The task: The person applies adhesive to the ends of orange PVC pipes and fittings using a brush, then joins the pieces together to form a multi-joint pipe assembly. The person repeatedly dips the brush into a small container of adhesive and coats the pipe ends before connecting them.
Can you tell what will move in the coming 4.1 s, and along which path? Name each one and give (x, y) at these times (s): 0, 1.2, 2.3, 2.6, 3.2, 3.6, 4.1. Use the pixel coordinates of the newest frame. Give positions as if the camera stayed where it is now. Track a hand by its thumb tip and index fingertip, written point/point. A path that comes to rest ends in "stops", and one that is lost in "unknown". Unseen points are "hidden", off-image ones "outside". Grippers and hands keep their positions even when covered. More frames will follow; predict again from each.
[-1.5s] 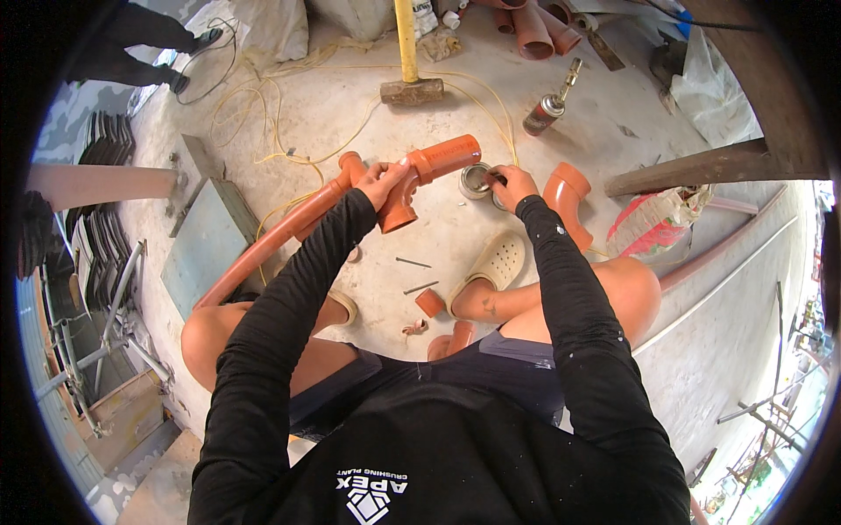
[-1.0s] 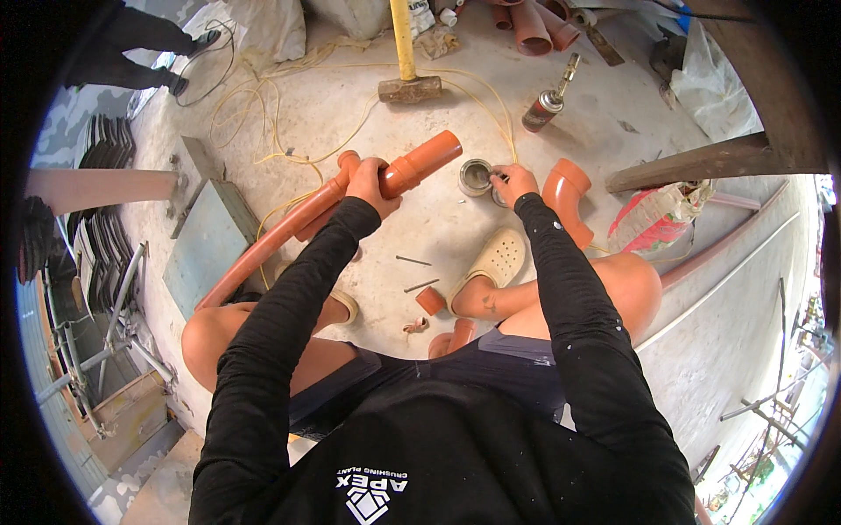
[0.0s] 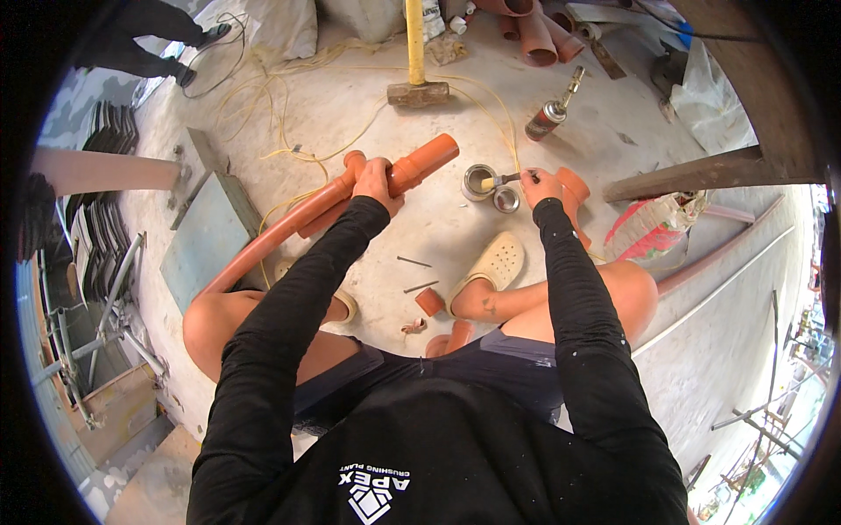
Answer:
short orange PVC pipe with elbow: (406, 172) (429, 167) (436, 153) (437, 149) (441, 152) (442, 146) (444, 136)
paintbrush with dark handle: (507, 179) (524, 145) (541, 141) (535, 137) (557, 118) (548, 125) (549, 125)
left hand: (397, 194)/(388, 167) (420, 194)/(411, 155) (409, 167)/(424, 138) (412, 164)/(423, 134) (425, 175)/(425, 137) (438, 174)/(422, 140) (435, 151)/(421, 141)
right hand: (522, 170)/(525, 174) (571, 136)/(559, 139) (582, 135)/(575, 141) (571, 136)/(567, 142) (610, 129)/(593, 127) (599, 129)/(583, 126) (599, 129)/(582, 126)

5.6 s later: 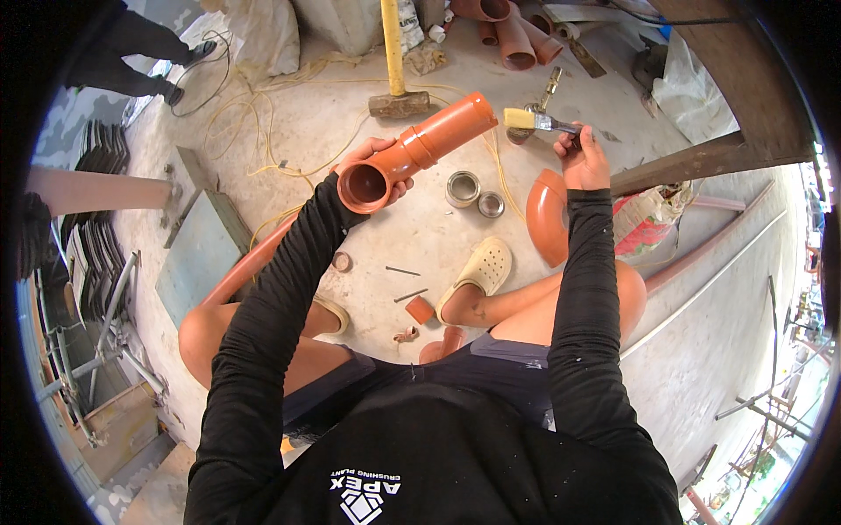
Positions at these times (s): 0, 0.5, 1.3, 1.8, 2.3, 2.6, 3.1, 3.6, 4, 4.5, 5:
short orange PVC pipe with elbow: (418, 147) (411, 137) (418, 146) (410, 141) (420, 156) (421, 153) (376, 136) (299, 133) (169, 160) (145, 164) (109, 162)
long orange PVC pipe with tee fitting: (264, 249) (264, 249) (264, 249) (264, 249) (264, 249) (264, 249) (264, 249) (264, 249) (264, 249) (194, 238) (280, 48)
paintbrush with dark handle: (547, 123) (542, 121) (556, 113) (532, 125) (535, 131) (542, 122) (492, 162) (463, 187) (419, 183) (419, 183) hidden
left hand: (385, 138)/(416, 164) (382, 131)/(406, 153) (405, 175)/(394, 133) (396, 166)/(388, 126) (390, 171)/(402, 139) (394, 169)/(406, 139) (379, 166)/(352, 136) (304, 165)/(272, 147) (180, 182)/(156, 174) (157, 184)/(142, 185) (111, 197)/(125, 164)
right hand: (589, 127)/(574, 123) (591, 123)/(577, 122) (606, 121)/(593, 118) (597, 122)/(578, 115) (581, 121)/(568, 123) (574, 122)/(566, 127) (525, 145)/(524, 152) (483, 177)/(509, 176) (346, 222)/(357, 237) (295, 214)/(321, 225) (254, 12)/outside

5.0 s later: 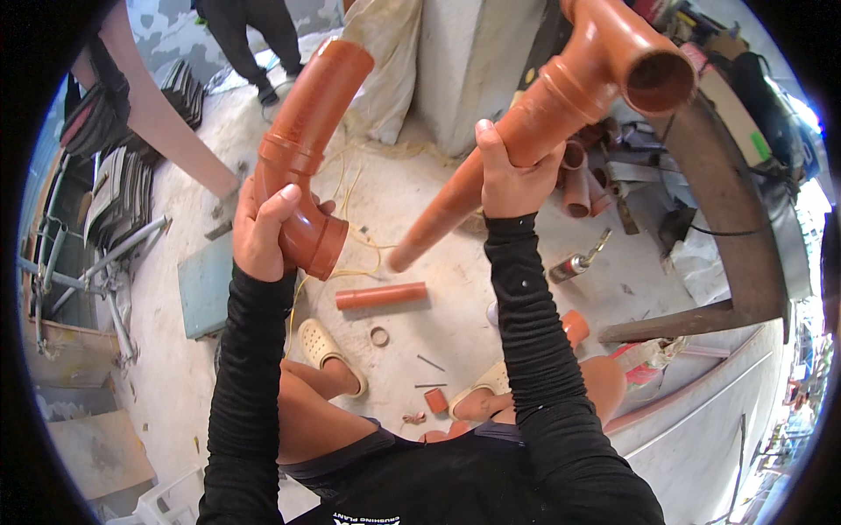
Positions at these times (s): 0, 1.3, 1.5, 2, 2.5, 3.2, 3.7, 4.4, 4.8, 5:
short orange PVC pipe with elbow: (290, 151) (444, 262) (456, 263) (460, 262) (473, 252) (516, 265) (577, 312) (541, 254) (536, 215) (525, 228)
long orange PVC pipe with tee fitting: (481, 171) (546, 275) (538, 281) (532, 288) (533, 290) (596, 169) (725, 299) (499, 245) (451, 228) (440, 243)
left hand: (288, 190)/(296, 163) (424, 293)/(423, 270) (444, 296)/(439, 274) (449, 294)/(443, 280) (459, 282)/(449, 275) (527, 303)/(496, 304) (514, 294)/(525, 320) (469, 86)/(496, 98) (442, 71)/(459, 80) unknown
right hand: (481, 129)/(528, 121) (480, 209)/(508, 186) (483, 209)/(512, 188) (481, 213)/(512, 193) (483, 213)/(514, 187) (507, 244)/(522, 199) (594, 413)/(631, 343) (598, 382)/(651, 300) (605, 279)/(603, 236) (586, 282)/(586, 244)

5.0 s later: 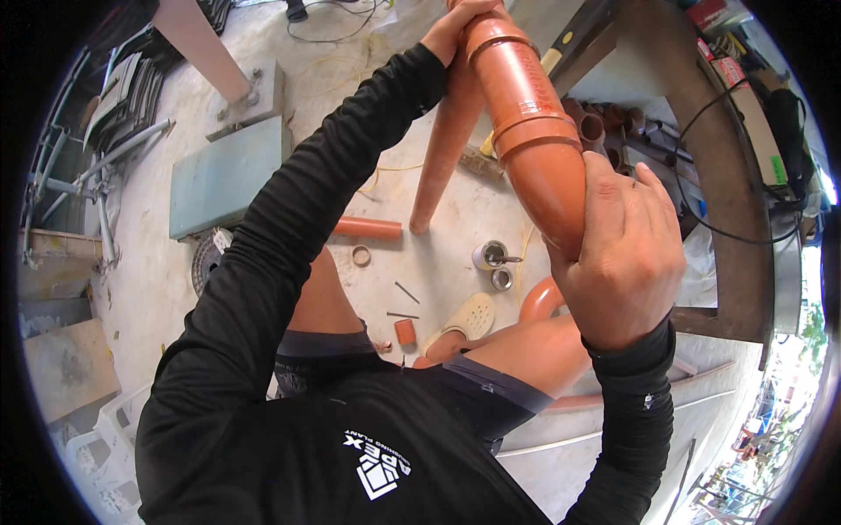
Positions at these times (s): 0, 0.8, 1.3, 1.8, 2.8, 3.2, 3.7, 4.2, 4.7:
short orange PVC pipe with elbow: (536, 136) (531, 150) (521, 124) (486, 39) (501, 14) (495, 9) (500, 16) (503, 18) (506, 17)
long orange PVC pipe with tee fitting: (449, 129) (445, 148) (449, 147) (450, 113) (467, 99) stops
right hand: (589, 206)/(596, 164) (579, 223)/(590, 186) (562, 187)/(571, 144) (556, 175)/(651, 140) (537, 55)/(550, 4) (533, 37)/(519, 1) (534, 45)/(526, 4) (538, 48)/(533, 8) (541, 41)/(533, 1)

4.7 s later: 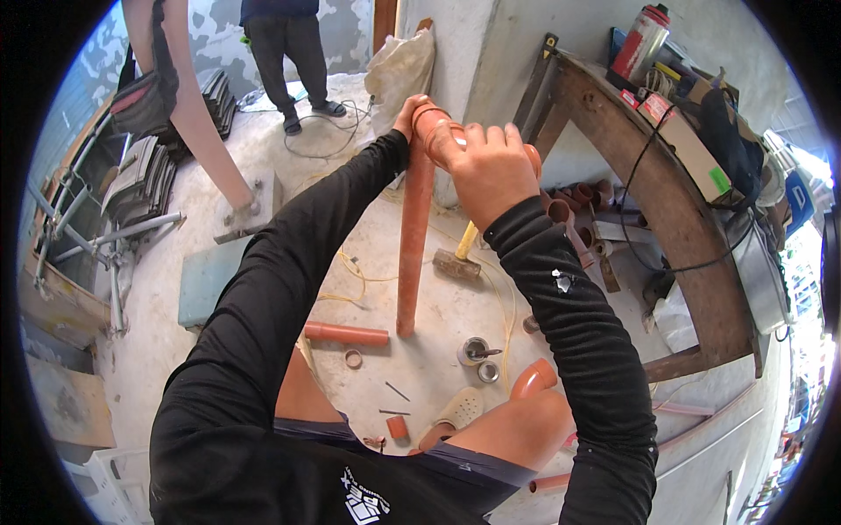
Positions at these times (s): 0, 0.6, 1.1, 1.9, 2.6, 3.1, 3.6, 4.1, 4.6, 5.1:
short orange PVC pipe with elbow: (442, 135) (418, 121) (424, 123) (438, 128) (441, 141) (466, 146) (460, 146) (461, 147) (428, 135) (414, 131)
long orange PVC pipe with tee fitting: (417, 217) (408, 206) (413, 232) (422, 230) (418, 224) (432, 230) (427, 229) (427, 230) (413, 223) (407, 224)
left hand: (420, 92)/(437, 103) (410, 88)/(437, 107) (441, 112)/(450, 115) (430, 106)/(451, 105) (429, 94)/(446, 106) (454, 98)/(467, 115) (446, 96)/(461, 109) (446, 96)/(460, 108) (417, 92)/(438, 108) (415, 90)/(434, 105)
right hand: (458, 157)/(445, 124) (413, 278)/(406, 257) (442, 156)/(422, 121) (457, 162)/(441, 131) (453, 247)/(454, 222) (536, 161)/(526, 169) (517, 159)/(525, 164) (512, 160)/(525, 167) (488, 204)/(543, 194) (446, 221)/(455, 197)

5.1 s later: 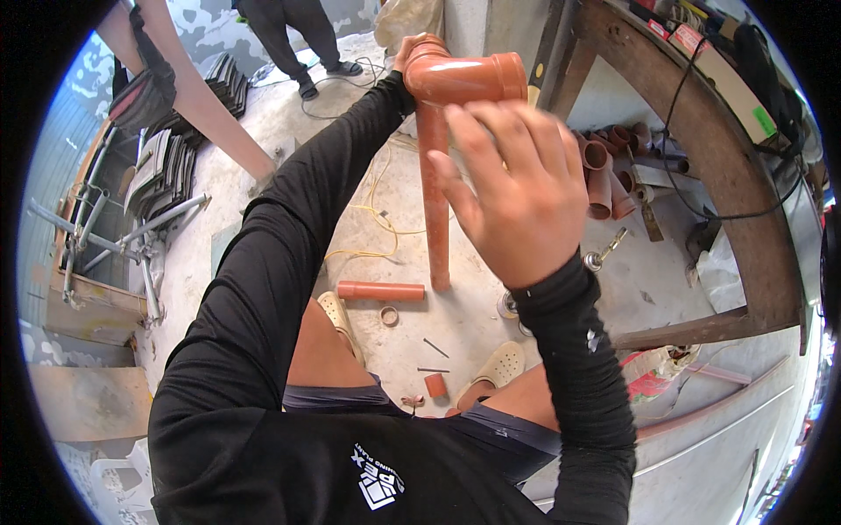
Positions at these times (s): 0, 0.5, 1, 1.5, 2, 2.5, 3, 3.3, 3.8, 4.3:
short orange PVC pipe with elbow: (428, 74) (472, 77) (471, 78) (474, 81) (464, 68) (451, 63) (468, 73) (461, 94) (459, 136) (467, 140)
long orange PVC pipe with tee fitting: (432, 171) (451, 174) (449, 174) (450, 178) (448, 159) (445, 160) (452, 163) (449, 169) (421, 193) (414, 184)
left hand: (422, 31)/(445, 45) (454, 34)/(475, 50) (456, 37)/(480, 57) (458, 38)/(481, 57) (448, 31)/(472, 41) (441, 35)/(466, 46) (450, 33)/(470, 46) (443, 35)/(468, 50) (422, 56)/(446, 69) (416, 57)/(437, 64)
right hand: (461, 153)/(467, 124) (485, 115)/(469, 77) (481, 119)/(470, 79) (485, 122)/(475, 78) (449, 224)/(429, 190) (429, 245)/(434, 207) (438, 236)/(443, 225) (448, 239)/(456, 227) (472, 191)/(442, 135) (481, 188)/(423, 135)

